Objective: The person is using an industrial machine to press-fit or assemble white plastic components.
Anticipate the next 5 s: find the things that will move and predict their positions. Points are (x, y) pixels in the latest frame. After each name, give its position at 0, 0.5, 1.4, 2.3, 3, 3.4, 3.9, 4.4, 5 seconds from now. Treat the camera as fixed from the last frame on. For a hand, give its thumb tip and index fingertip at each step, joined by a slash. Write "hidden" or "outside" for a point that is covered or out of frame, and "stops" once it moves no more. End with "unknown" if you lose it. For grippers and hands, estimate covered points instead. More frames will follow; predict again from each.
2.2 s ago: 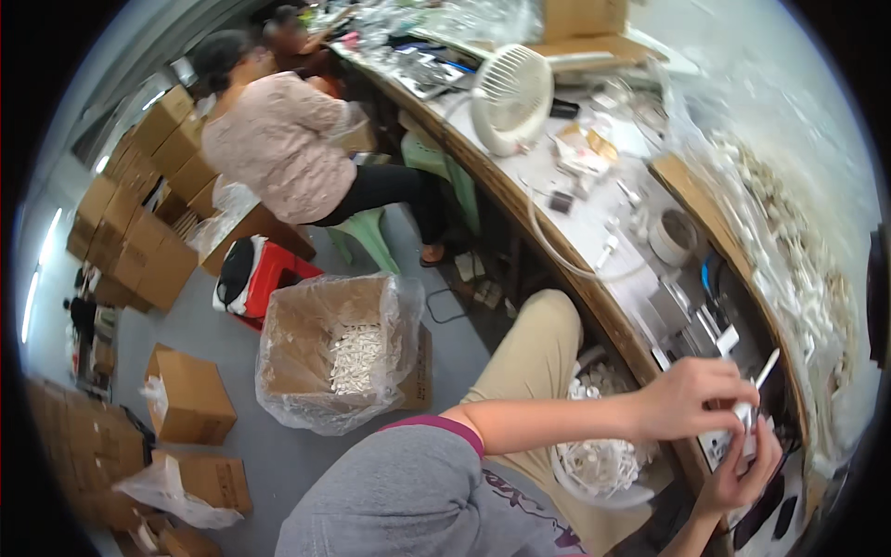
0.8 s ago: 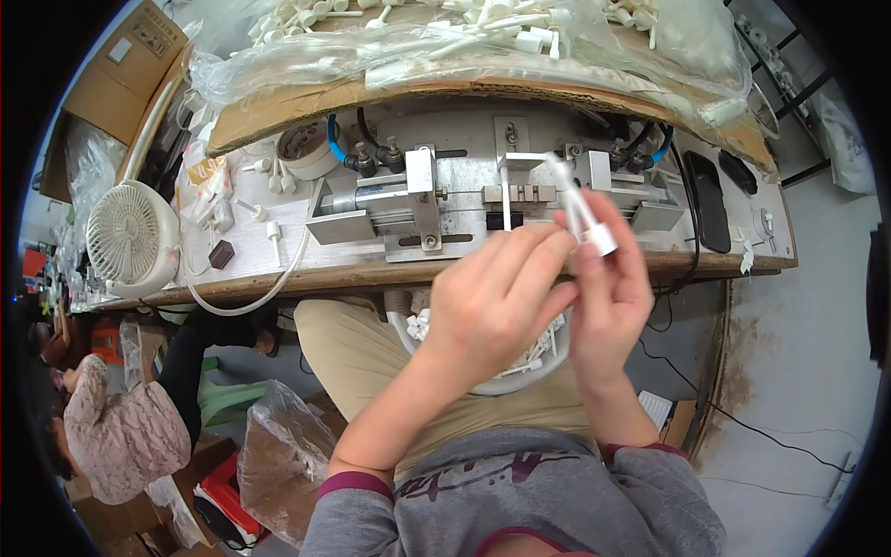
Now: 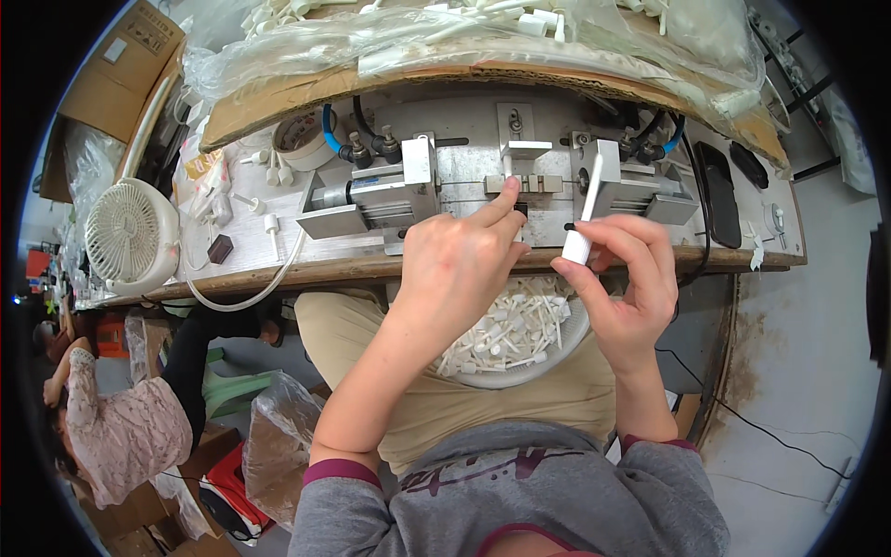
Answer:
white plastic stem part: (508, 170) (490, 267) hidden hidden hidden hidden hidden hidden hidden
white plastic stem part: (586, 213) (518, 205) (500, 255) hidden hidden hidden hidden hidden hidden
white plastic stem part: hidden hidden (474, 66) (466, 184) (447, 186) (396, 192) (349, 203) (345, 211) (402, 250)
left hand: (518, 252)/(513, 223) (453, 6)/outside (506, 132)/(481, 81) (493, 265)/(477, 240) (483, 268)/(461, 245) (446, 265)/(421, 237) (407, 272)/(381, 254) (403, 274)/(377, 257) (433, 287)/(409, 261)
right hand: (558, 265)/(580, 230) (531, 261)/(529, 234) (541, 271)/(540, 251) outside (383, 524)/outside (412, 502)/(396, 547) (466, 531)/outside (494, 542)/outside outside

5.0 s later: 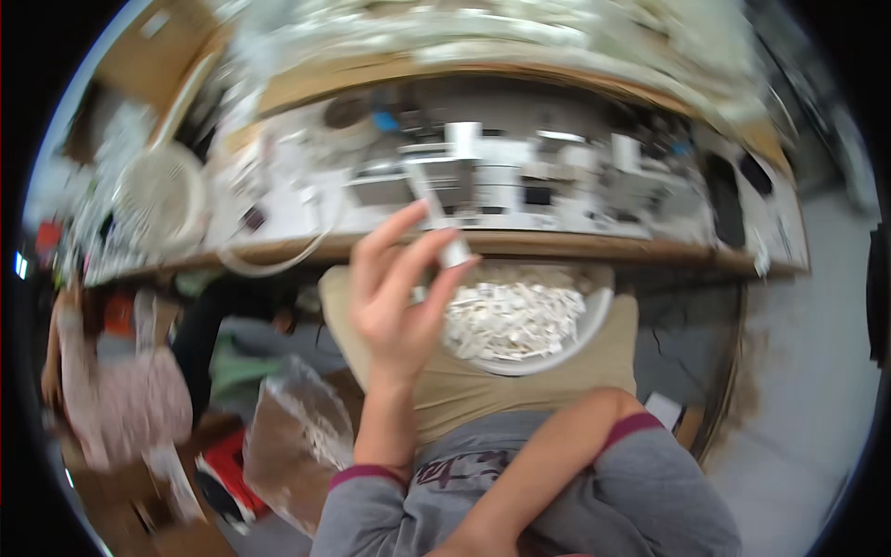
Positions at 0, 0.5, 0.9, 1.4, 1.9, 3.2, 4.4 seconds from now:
white plastic stem part: (440, 223) (455, 234) (470, 235) (534, 181) (531, 171) hidden hidden
white plastic stem part: hidden hidden hidden hidden hidden (500, 19) (529, 187)
left hand: (464, 260)/(447, 231) (477, 269)/(465, 241) (480, 270)/(479, 243) (531, 245)/(534, 218) (534, 230)/(533, 206) (521, 26)/(493, 16) (514, 236)/(522, 213)
right hand: outside outside outside (521, 499)/(504, 498) outside (708, 202)/(746, 196) (592, 48)/(584, 28)

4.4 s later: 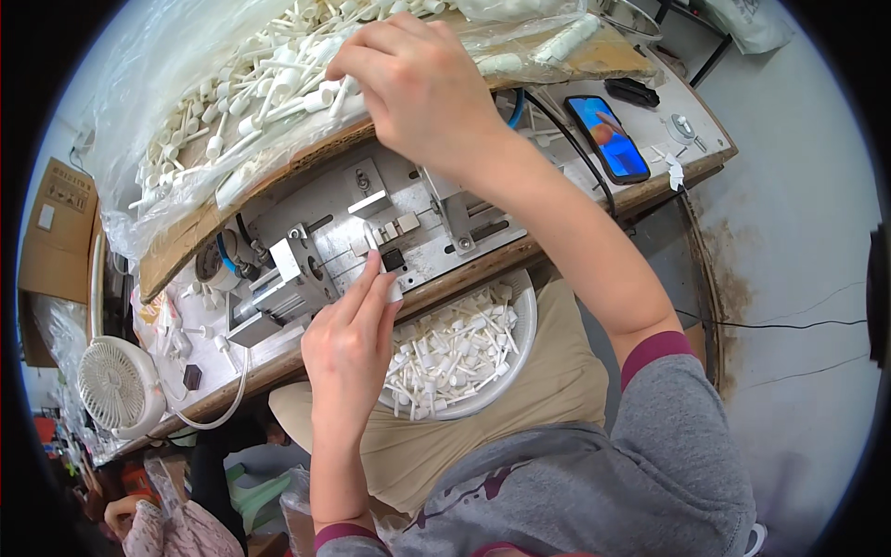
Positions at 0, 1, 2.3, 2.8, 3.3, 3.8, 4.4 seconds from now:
white plastic stem part: (376, 253) (361, 230) (385, 287) hidden hidden hidden hidden
white plastic stem part: (340, 95) (368, 162) (378, 249) (369, 233) (384, 352) hidden hidden
white plastic stem part: hidden hidden (311, 98) (303, 105) (345, 186) (375, 223) (380, 242)
white plastic stem part: hidden hidden hidden hidden (326, 95) (346, 98) (420, 230)
left hand: (387, 304)/(382, 281) (411, 288)/(387, 246) (308, 100)/(285, 99) (306, 109)/(290, 98) (383, 232)/(363, 198) (416, 284)/(400, 263) (427, 298)/(406, 278)
right hand: (358, 86)/(341, 71) (353, 121)/(389, 144) (423, 287)/(411, 266) (412, 291)/(401, 269) (347, 80)/(350, 68) (349, 112)/(337, 89) (442, 250)/(431, 232)

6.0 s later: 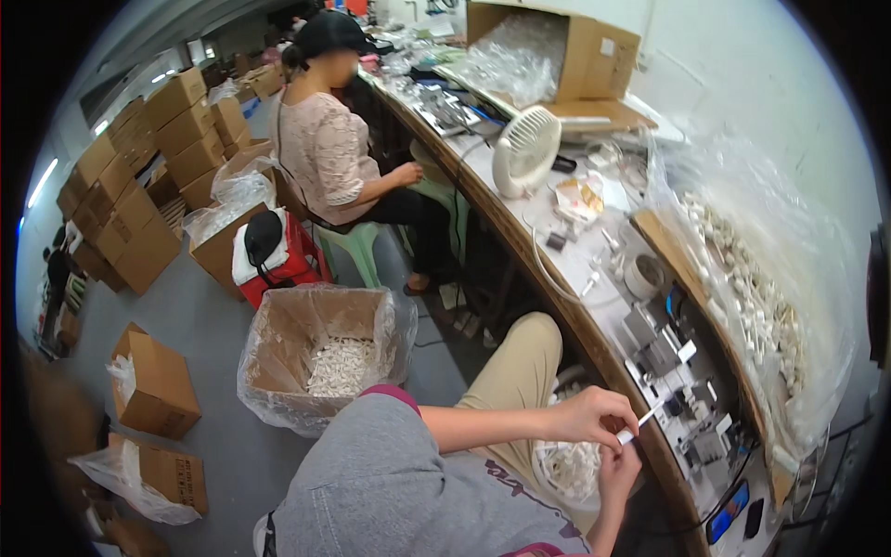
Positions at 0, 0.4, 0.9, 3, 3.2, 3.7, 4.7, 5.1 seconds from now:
white plastic stem part: (636, 426) (633, 448) (638, 442) hidden hidden hidden hidden hidden
left hand: (616, 447)/(633, 433) (607, 466)/(625, 453) (610, 467)/(629, 453) (559, 395)/(563, 383) (557, 385)/(559, 379) (558, 381)/(563, 372) (565, 393)/(568, 389) (564, 387)/(564, 386)
right hand: (606, 445)/(609, 439) (639, 445)/(632, 440) (637, 437)/(638, 441) (581, 492)/(598, 464) (548, 472)/(558, 438) (582, 432)/(599, 420) (557, 453)/(563, 430) (558, 458)/(562, 433)

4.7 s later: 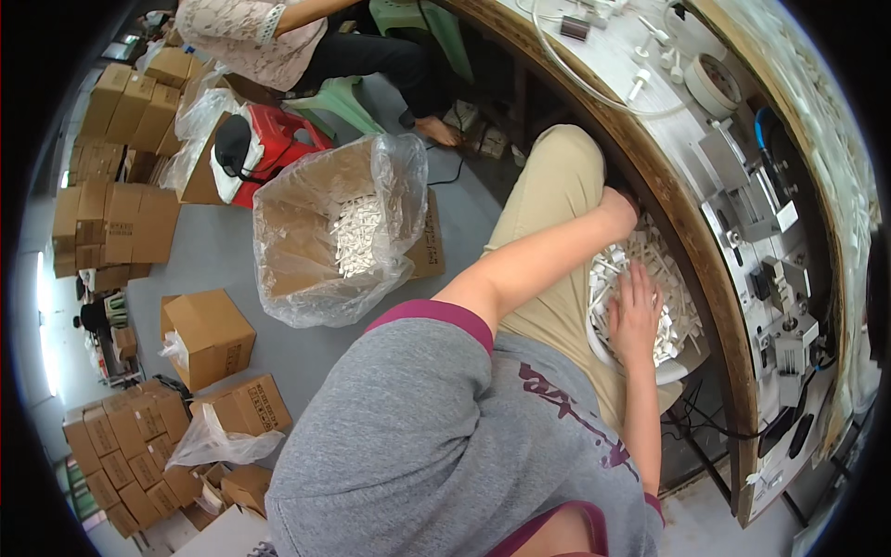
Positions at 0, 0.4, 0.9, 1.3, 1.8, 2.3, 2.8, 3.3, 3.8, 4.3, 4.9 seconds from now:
white plastic stem part: hidden hidden hidden hidden (852, 242) (780, 283) (780, 277) (787, 277) hidden hidden hidden
white plastic stem part: hidden hidden hidden hidden (859, 272) (860, 305) (857, 303) (839, 315) (768, 283) (771, 291) hidden
white plastic stem part: hidden hidden hidden hidden hidden hidden hidden hidden hidden (845, 195) (818, 243)
left hand: (624, 225)/(626, 218) (622, 218)/(621, 216) (622, 240)/(635, 224) (812, 253)/(827, 262) (849, 251)/(850, 230) (741, 299)/(759, 297) (740, 297)/(756, 292) (748, 300)/(760, 297) (849, 193)/(848, 170) (837, 186)/(835, 175) unknown
right hand: (616, 305)/(623, 276) (618, 310)/(622, 279) (645, 369)/(655, 355) (813, 362)/(823, 355) (858, 268)/(862, 262) (850, 301)/(856, 297) (849, 296)/(858, 299) (821, 327)/(837, 317) (743, 313)/(754, 306) (757, 306)/(774, 297) (855, 247)/(859, 243)

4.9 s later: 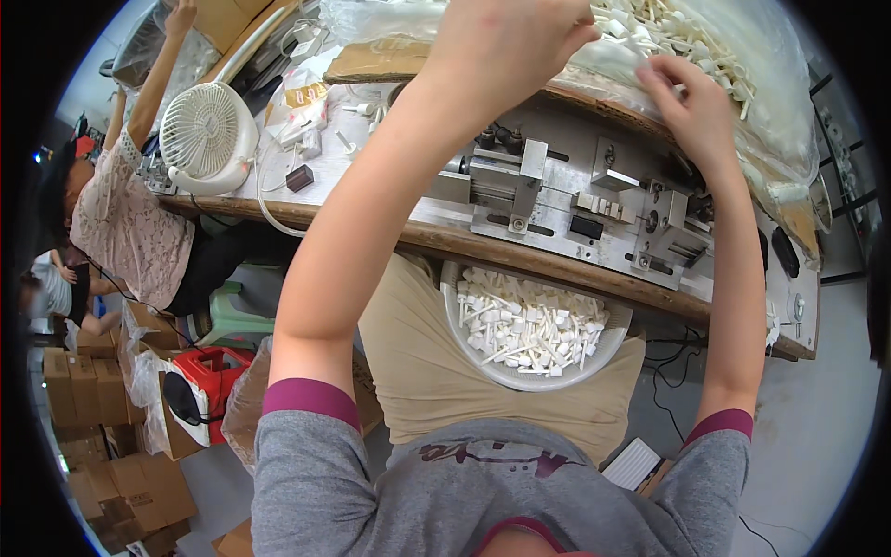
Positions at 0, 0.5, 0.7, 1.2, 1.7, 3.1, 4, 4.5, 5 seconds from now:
white plastic stem part: (597, 125) (594, 212) (592, 205) (595, 191) hidden hidden hidden hidden hidden
white plastic stem part: hidden (655, 92) (671, 110) (660, 158) (591, 223) hidden hidden hidden hidden
white plastic stem part: hidden hidden hidden hidden hidden (605, 192) (570, 287) hidden hidden
white plastic stem part: hidden hidden hidden hidden hidden (676, 94) (592, 228) (595, 220) (553, 292)
left hand: (590, 39)/(573, 27) (583, 267)/(590, 237) (581, 264)/(591, 241) (588, 263)/(592, 235) (548, 40)/(544, 32) (584, 258)/(583, 247) (569, 343)/(573, 318) outside/(514, 539) outside
right hand: (642, 72)/(646, 61) (654, 103)/(657, 88) (667, 120)/(664, 97) (654, 198)/(658, 164) (599, 270)/(594, 246) (683, 107)/(676, 87) (593, 269)/(598, 247) (594, 253)/(594, 222) (560, 325)/(565, 308)

